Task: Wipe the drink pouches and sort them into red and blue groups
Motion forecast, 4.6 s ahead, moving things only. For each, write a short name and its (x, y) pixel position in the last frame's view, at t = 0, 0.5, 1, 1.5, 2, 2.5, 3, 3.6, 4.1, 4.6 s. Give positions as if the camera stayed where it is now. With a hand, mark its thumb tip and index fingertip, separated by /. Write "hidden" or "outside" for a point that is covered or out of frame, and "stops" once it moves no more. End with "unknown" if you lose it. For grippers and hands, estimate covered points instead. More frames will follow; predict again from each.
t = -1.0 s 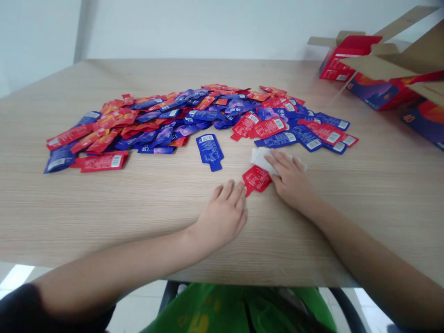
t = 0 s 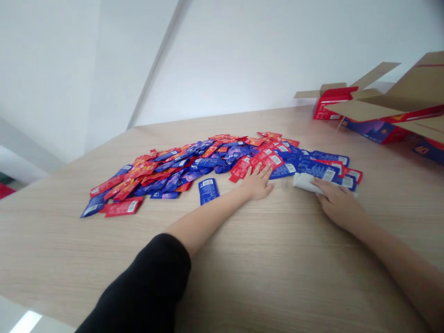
red drink pouch: (265, 164) (269, 176) stops
blue drink pouch: hidden hidden (225, 163) (208, 149) (254, 212) (266, 232) (270, 232) (273, 237) (278, 243) (273, 234)
left hand: (275, 185)/(272, 169) (251, 172)/(256, 160) (227, 170)/(226, 160) (212, 158)/(211, 158) (234, 205)/(243, 177) (300, 299)/(308, 262) (294, 250)/(295, 225) (269, 210)/(270, 192) (291, 239)/(297, 218) (307, 258)/(305, 228)

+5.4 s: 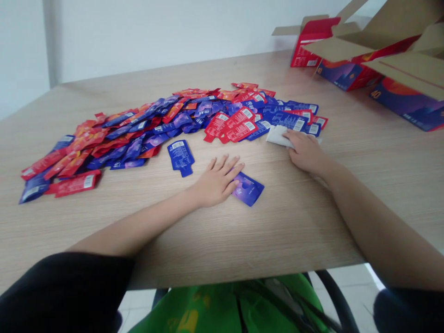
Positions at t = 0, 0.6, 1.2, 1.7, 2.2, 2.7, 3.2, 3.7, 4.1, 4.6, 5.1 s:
white folded wipe: (285, 136) (284, 136) (285, 137) (285, 136) (283, 136) (285, 137) (286, 136) (223, 169) (232, 162) (230, 165) (233, 161)
blue drink pouch: (245, 188) (241, 173) (245, 178) (230, 172) (218, 215) (255, 186) (245, 176) (234, 169) (231, 171) stops
left hand: (238, 180)/(242, 162) (229, 184)/(233, 182) (258, 180)/(255, 158) (240, 174)/(251, 167) (254, 171)/(244, 171) (251, 197)/(263, 184) (229, 206)/(230, 181) (225, 206)/(223, 184) stops
right hand: (288, 147)/(281, 136) (288, 148)/(280, 136) (288, 148)/(281, 136) (287, 148)/(281, 136) (288, 148)/(281, 136) (288, 149)/(281, 135) (293, 143)/(287, 133) (230, 182)/(217, 166) (236, 175)/(227, 160) stops

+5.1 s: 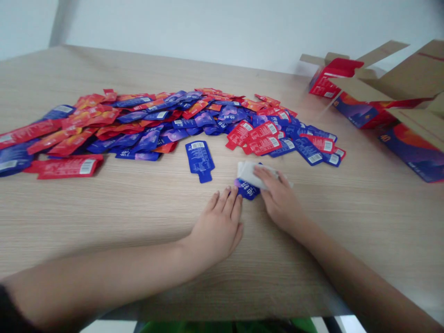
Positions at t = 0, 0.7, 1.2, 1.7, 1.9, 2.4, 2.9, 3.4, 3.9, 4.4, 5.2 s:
white folded wipe: (257, 176) (266, 168) (253, 177) (249, 175) (245, 183) (260, 165) (251, 178) (272, 164) (280, 168) (280, 167) (263, 166)
blue drink pouch: (252, 184) (251, 182) (249, 182) (250, 181) (250, 179) (248, 179) (248, 179) (257, 177) (265, 214) (266, 207) (256, 186)
left hand: (242, 224)/(241, 199) (242, 224)/(240, 198) (241, 223)/(238, 199) (241, 223)/(238, 198) (240, 224)/(238, 199) (241, 223)/(238, 197) (241, 217)/(237, 199) (255, 191)/(245, 171) (243, 204)/(249, 191) (252, 220)/(253, 199) (245, 222)/(241, 195)
right hand: (262, 193)/(250, 175) (268, 187)/(256, 169) (262, 193)/(247, 175) (260, 190)/(244, 174) (258, 193)/(241, 178) (264, 187)/(250, 169) (266, 188)/(249, 177) (281, 173)/(274, 156) (282, 179)/(273, 165) (282, 178)/(274, 164) (272, 185)/(263, 162)

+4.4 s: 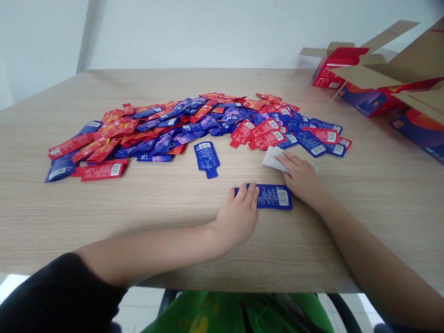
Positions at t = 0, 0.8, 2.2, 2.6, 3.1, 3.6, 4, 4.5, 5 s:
white folded wipe: (282, 160) (264, 159) (274, 161) (277, 159) (246, 182) (269, 168) (266, 170) (260, 173) (300, 158)
blue drink pouch: (269, 197) (258, 179) (254, 180) (254, 180) (255, 180) (252, 180) (251, 180) (250, 178) (271, 136)
left hand: (256, 209)/(258, 191) (250, 211)/(245, 188) (247, 212)/(242, 191) (245, 212)/(243, 191) (244, 212)/(241, 198) (243, 210)/(242, 192) (243, 211)/(242, 193) (244, 210)/(242, 192) (274, 162)/(269, 147)
right hand: (285, 171)/(277, 158) (273, 176)/(263, 155) (279, 172)/(270, 161) (282, 170)/(274, 158) (254, 197)/(238, 180) (264, 186)/(256, 168) (266, 185)/(257, 168) (269, 189)/(251, 175) (310, 165)/(302, 157)

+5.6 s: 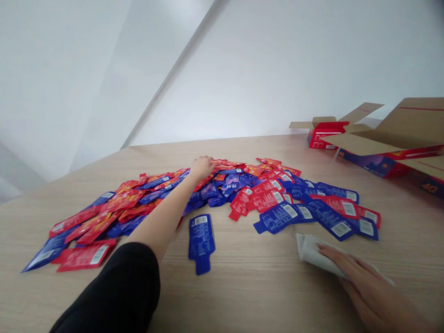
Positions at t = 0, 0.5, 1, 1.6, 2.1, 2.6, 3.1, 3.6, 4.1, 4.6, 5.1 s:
white folded wipe: (329, 258) (333, 259) (328, 251) (338, 247) (339, 248) (338, 238) (273, 271) (273, 278) (257, 296) (285, 267) (270, 279)
blue drink pouch: hidden (192, 168) (245, 170) (276, 319) outside (269, 289) (264, 293) (262, 294) (260, 287) stops
left hand: (218, 168)/(214, 163) (196, 172)/(193, 169) (231, 180)/(236, 174) outside/(337, 332) outside/(292, 310) outside/(251, 288) outside/(250, 316) outside/(245, 317) outside/(241, 318) outside/(240, 308) outside/(239, 309)
right hand: (343, 277)/(318, 252) (351, 281)/(321, 259) (349, 269)/(327, 245) (354, 262)/(335, 242) (353, 266)/(335, 242) (346, 249)/(334, 231) (271, 299)/(258, 265) (275, 306)/(258, 269) (269, 318)/(248, 279) (278, 301)/(263, 261) (274, 306)/(257, 268)

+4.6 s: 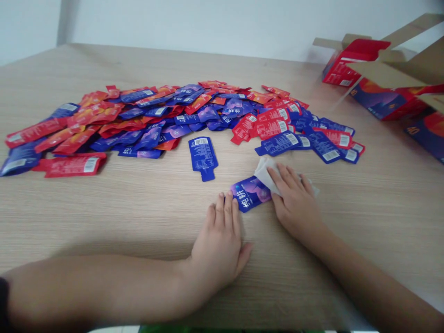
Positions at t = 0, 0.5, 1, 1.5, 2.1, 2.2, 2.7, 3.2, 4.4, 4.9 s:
white folded wipe: (277, 177) (263, 185) (245, 195) (276, 172) (282, 174) (284, 174) (289, 173) (251, 196) (276, 181) (284, 176)
blue drink pouch: (252, 191) (251, 191) (252, 187) (252, 188) (247, 192) (248, 194) (264, 196) (258, 191) (258, 191) (256, 187)
left hand: (250, 241)/(235, 202) (249, 240)/(234, 203) (248, 240)/(235, 206) (248, 240)/(236, 202) (242, 210)/(235, 178) (242, 207)/(236, 183) (251, 227)/(250, 204) (244, 232)/(243, 214) (242, 229)/(241, 206) (250, 231)/(247, 200)
right hand: (266, 197)/(258, 174) (263, 200)/(252, 178) (256, 208)/(239, 189) (269, 192)/(257, 173) (284, 187)/(274, 171) (286, 188)/(276, 171) (294, 185)/(279, 167) (268, 209)/(248, 187) (277, 202)/(262, 179) (288, 190)/(274, 169)

